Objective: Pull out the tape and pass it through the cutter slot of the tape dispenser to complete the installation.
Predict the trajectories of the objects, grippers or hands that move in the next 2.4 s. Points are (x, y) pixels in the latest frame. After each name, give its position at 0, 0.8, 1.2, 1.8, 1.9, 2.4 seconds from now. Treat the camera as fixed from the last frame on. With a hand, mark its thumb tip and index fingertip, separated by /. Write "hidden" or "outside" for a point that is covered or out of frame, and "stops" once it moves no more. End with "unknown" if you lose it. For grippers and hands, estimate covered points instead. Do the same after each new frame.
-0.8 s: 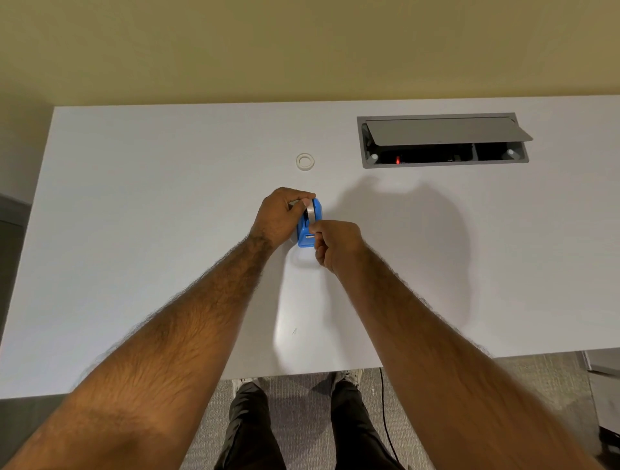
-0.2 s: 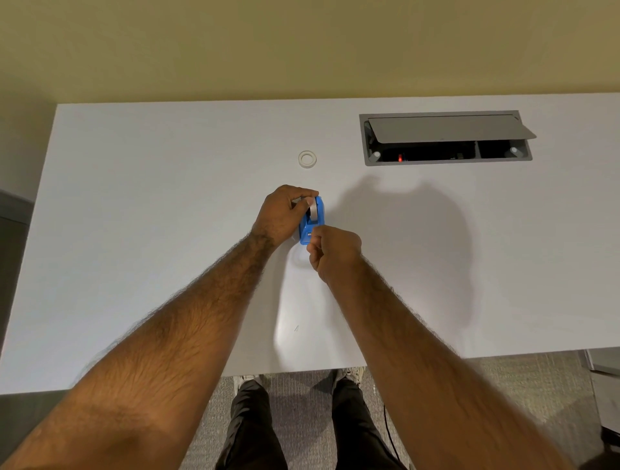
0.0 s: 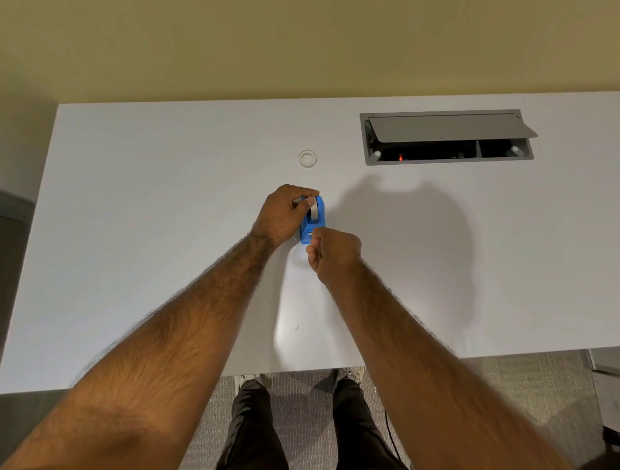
left hand: (308, 199)/(314, 194) (318, 214)/(315, 195) (316, 214)/(314, 196) (316, 214)/(313, 195) (315, 213)/(313, 195) (314, 202)/(313, 191)

